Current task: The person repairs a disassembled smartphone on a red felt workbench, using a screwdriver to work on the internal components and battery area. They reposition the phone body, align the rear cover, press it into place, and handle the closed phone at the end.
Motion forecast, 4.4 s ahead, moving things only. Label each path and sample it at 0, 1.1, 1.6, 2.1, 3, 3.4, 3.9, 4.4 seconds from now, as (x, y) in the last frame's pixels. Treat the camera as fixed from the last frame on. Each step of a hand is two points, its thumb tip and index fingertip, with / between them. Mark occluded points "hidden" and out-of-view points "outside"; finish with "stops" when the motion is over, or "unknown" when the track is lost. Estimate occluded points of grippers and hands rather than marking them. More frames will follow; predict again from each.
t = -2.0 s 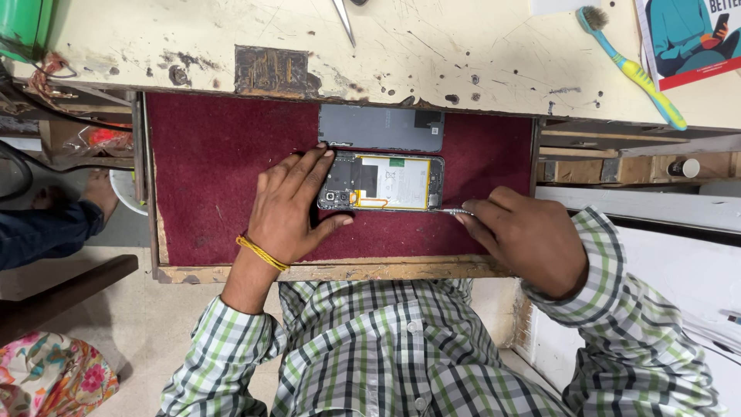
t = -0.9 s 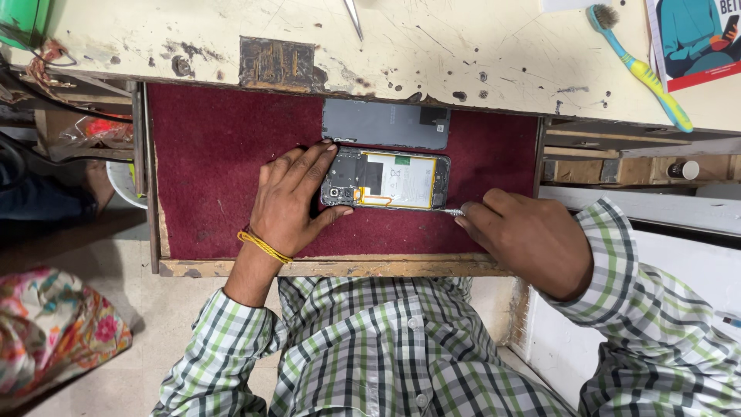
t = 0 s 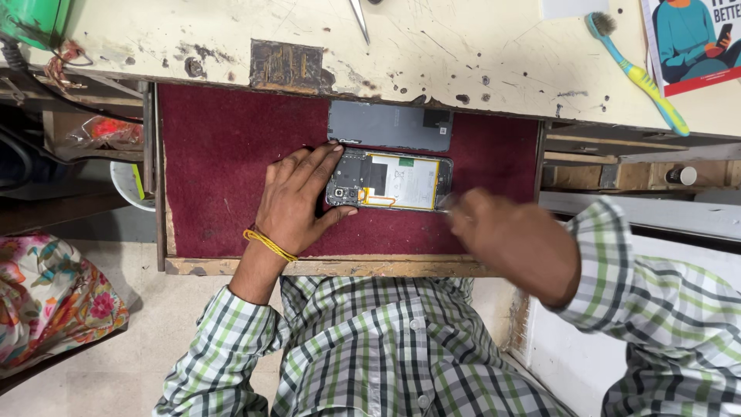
silver precision screwdriver: (450, 207) (448, 216) (453, 215) (468, 213) (495, 211) (496, 208) (413, 157) (405, 149)
left hand: (353, 215)/(336, 147) (351, 214)/(336, 146) (349, 214)/(338, 153) (402, 221)/(401, 201) (427, 215)/(421, 202) (420, 214)/(419, 203) (276, 188)/(274, 176) (346, 199)/(326, 160)
right hand: (466, 233)/(461, 206) (476, 247)/(449, 223) (468, 238)/(461, 199) (485, 230)/(482, 215) (505, 226)/(508, 208) (504, 222)/(509, 202) (417, 167)/(420, 152) (414, 158)/(418, 142)

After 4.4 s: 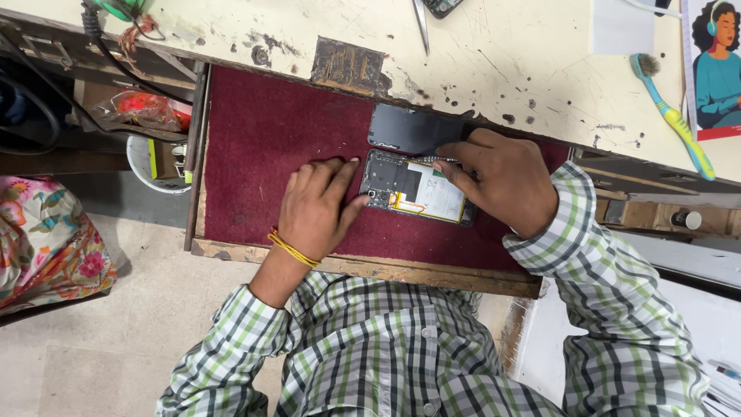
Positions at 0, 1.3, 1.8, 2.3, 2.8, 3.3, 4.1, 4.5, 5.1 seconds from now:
left hand: (366, 201)/(352, 161) (377, 216)/(371, 168) (377, 216)/(371, 168) (378, 214)/(372, 165) (377, 214)/(369, 166) (380, 216)/(382, 171) stops
right hand: (439, 170)/(444, 155) (421, 175)/(416, 158) (419, 172)/(416, 157) (428, 181)/(415, 169) (439, 169)/(425, 148) (430, 181)/(448, 167) (446, 176)/(437, 158) (445, 175)/(443, 158) (444, 174)/(443, 157)

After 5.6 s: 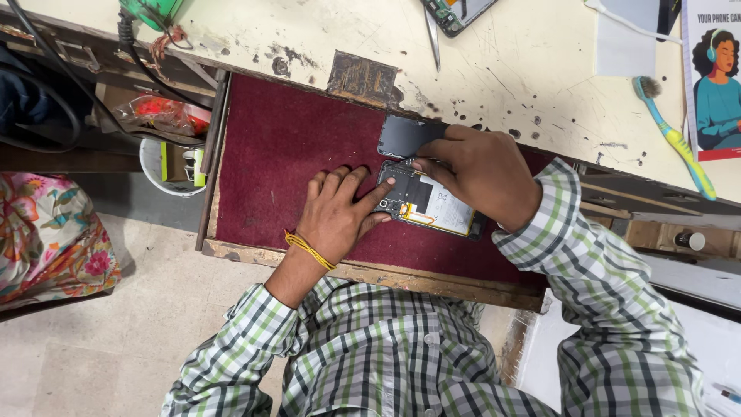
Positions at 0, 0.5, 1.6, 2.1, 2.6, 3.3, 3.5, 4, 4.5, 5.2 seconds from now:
silver precision screwdriver: (413, 163) hidden hidden hidden hidden (428, 171) (436, 170) (443, 182) (446, 185) (454, 194)
left hand: (386, 220)/(391, 181) (389, 219)/(391, 183) (389, 221)/(392, 183) (389, 222)/(389, 187) (388, 222)/(391, 185) (367, 174)/(370, 169) (369, 171)/(368, 168) (366, 171)/(359, 164) (369, 170)/(361, 163) (331, 190)/(335, 175)
right hand: (418, 168)/(427, 159) (403, 177)/(408, 161) (403, 175)/(421, 161) (410, 175)/(404, 158) (415, 181)/(407, 169) (442, 185)/(440, 174) (450, 182)/(450, 170) (453, 194)/(455, 183) (441, 191)/(443, 179) (447, 198)/(453, 185)

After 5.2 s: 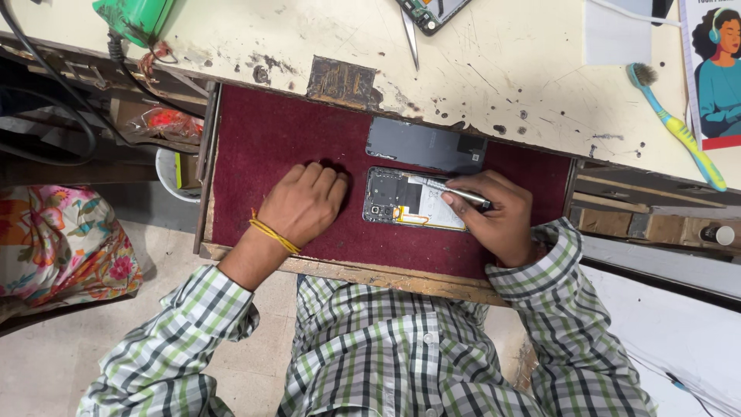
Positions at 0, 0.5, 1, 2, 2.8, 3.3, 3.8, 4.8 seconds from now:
silver precision screwdriver: (454, 192) (424, 163) (404, 163) (386, 177) hidden hidden hidden (437, 194)
left hand: (331, 193)/(335, 177) (380, 229)/(373, 164) (388, 230)/(382, 166) (386, 230)/(382, 164) (385, 229)/(377, 165) (384, 226)/(380, 167) (385, 228)/(382, 163) (382, 191)/(375, 183)
right hand: (447, 197)/(452, 184) (414, 176)/(426, 140) (404, 178)/(407, 149) (388, 197)/(405, 183) (411, 194)/(403, 179) (401, 211)/(391, 197) (425, 205)/(402, 188) (446, 206)/(445, 192)

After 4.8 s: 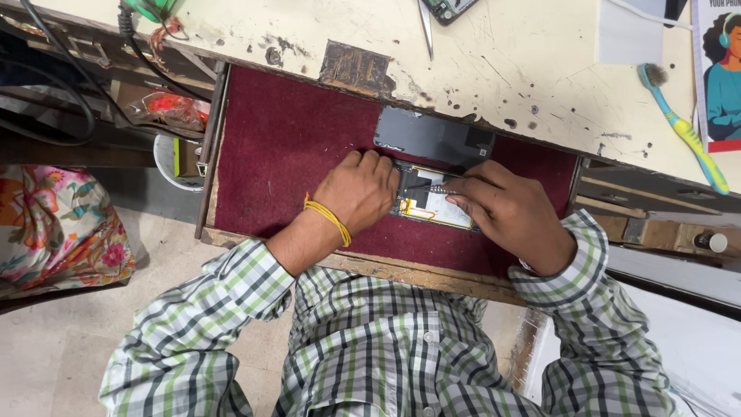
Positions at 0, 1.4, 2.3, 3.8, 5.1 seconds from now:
left hand: (386, 186)/(379, 178) (340, 182)/(340, 169) (384, 217)/(384, 185) (401, 197)/(408, 185) (331, 190)/(330, 180)
right hand: (451, 203)/(450, 189) (441, 216)/(425, 197) (447, 204)/(439, 191) (457, 203)/(453, 189) (442, 214)/(445, 199)

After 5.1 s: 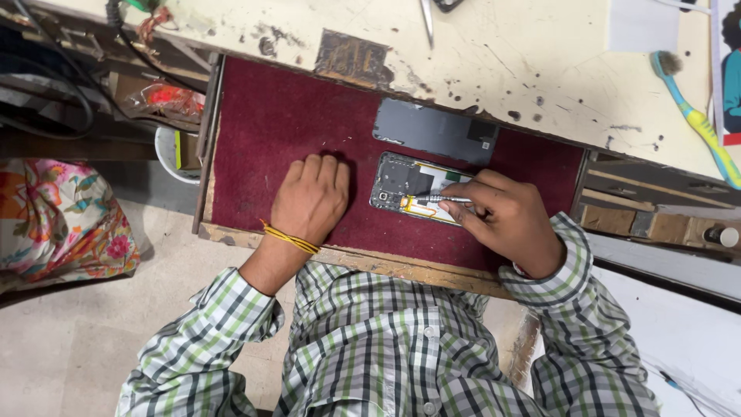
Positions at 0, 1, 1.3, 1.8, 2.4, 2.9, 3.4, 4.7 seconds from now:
silver precision screwdriver: (441, 198) hidden hidden hidden hidden hidden (432, 189) (460, 199)
left hand: (333, 184)/(331, 174) (380, 210)/(386, 179) (381, 208)/(383, 184) (381, 212)/(386, 181) (382, 211)/(390, 177) (383, 210)/(390, 176) (375, 203)/(376, 198) (370, 199)/(366, 197)
right hand: (445, 209)/(447, 194) (395, 218)/(430, 197) (392, 208)/(427, 192) (410, 201)/(421, 186) (413, 209)/(408, 187) (425, 211)/(418, 205) (450, 200)/(440, 184) (463, 210)/(468, 194)

